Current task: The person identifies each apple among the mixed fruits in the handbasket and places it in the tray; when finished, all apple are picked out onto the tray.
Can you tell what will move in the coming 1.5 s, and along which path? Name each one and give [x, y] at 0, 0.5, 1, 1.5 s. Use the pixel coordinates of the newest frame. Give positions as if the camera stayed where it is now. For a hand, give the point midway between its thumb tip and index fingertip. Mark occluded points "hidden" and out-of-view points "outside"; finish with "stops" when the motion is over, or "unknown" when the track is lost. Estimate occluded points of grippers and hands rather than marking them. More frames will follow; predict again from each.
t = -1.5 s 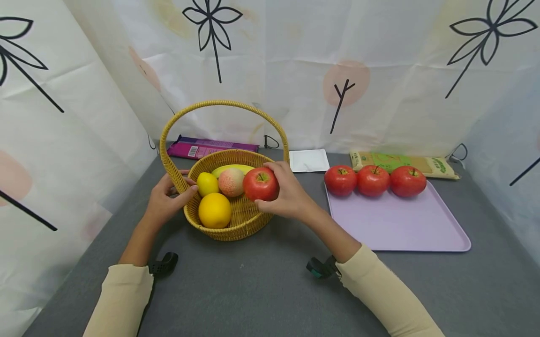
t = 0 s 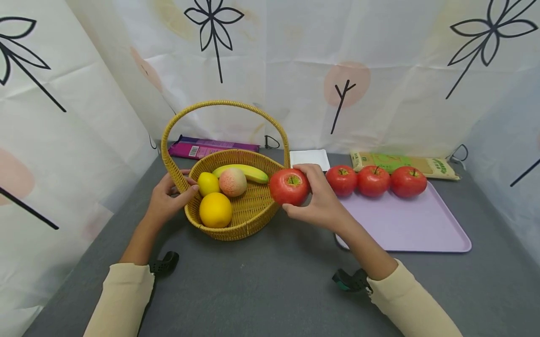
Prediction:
red apple: [289, 187] [310, 191] [334, 200] [345, 204]
right hand: [287, 188] [309, 190] [333, 198] [345, 204]

